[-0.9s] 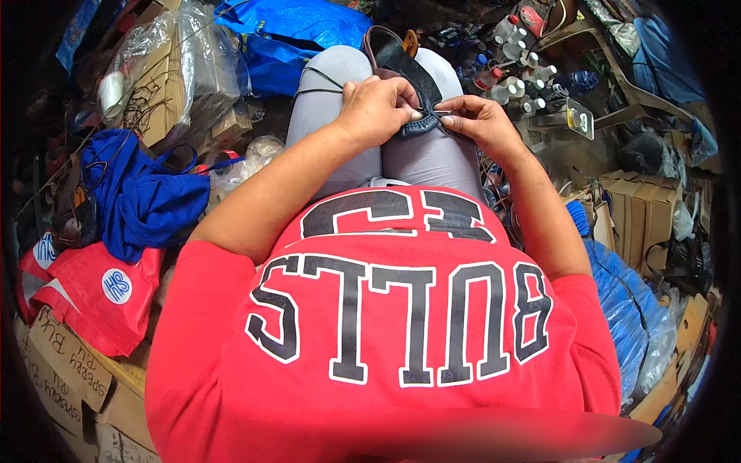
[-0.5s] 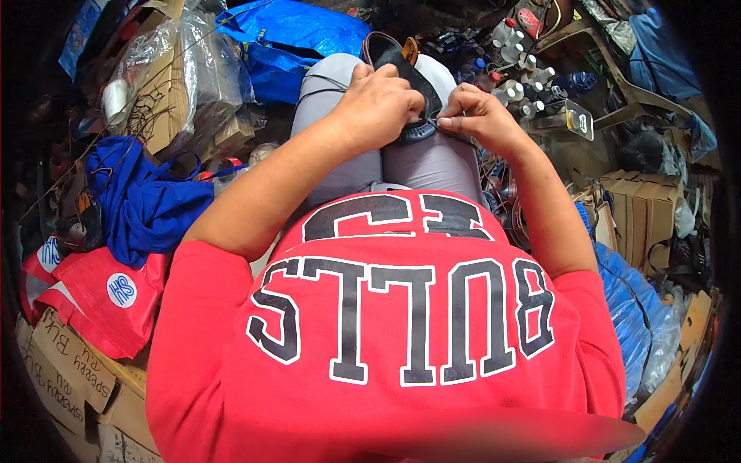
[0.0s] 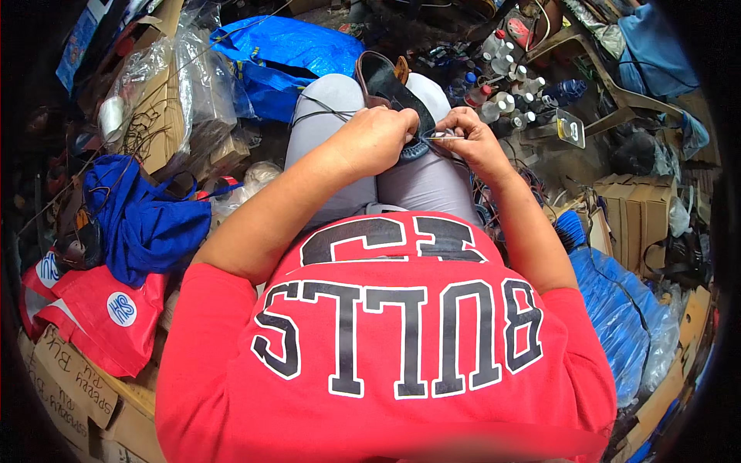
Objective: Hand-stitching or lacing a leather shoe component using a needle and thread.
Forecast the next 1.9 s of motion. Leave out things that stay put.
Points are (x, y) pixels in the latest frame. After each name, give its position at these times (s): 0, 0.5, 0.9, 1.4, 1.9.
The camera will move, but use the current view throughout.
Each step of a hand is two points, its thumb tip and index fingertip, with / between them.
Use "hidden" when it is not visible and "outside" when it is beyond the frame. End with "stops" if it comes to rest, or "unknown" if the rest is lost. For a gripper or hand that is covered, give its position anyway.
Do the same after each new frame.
dark leather sandal with brown strap: (396, 100) (396, 102) (394, 101) (394, 108) (372, 132)
black thread with needle: (432, 137) (448, 150) (448, 145) (428, 146) (430, 134)
left hand: (405, 135)/(405, 130) (404, 142)/(408, 140) (401, 144)/(408, 141) (380, 145)/(388, 141) (311, 87)/(340, 94)
right hand: (435, 145)/(436, 132) (474, 156)/(476, 159) (470, 121)/(470, 113) (454, 148)/(451, 147) (514, 65)/(496, 76)

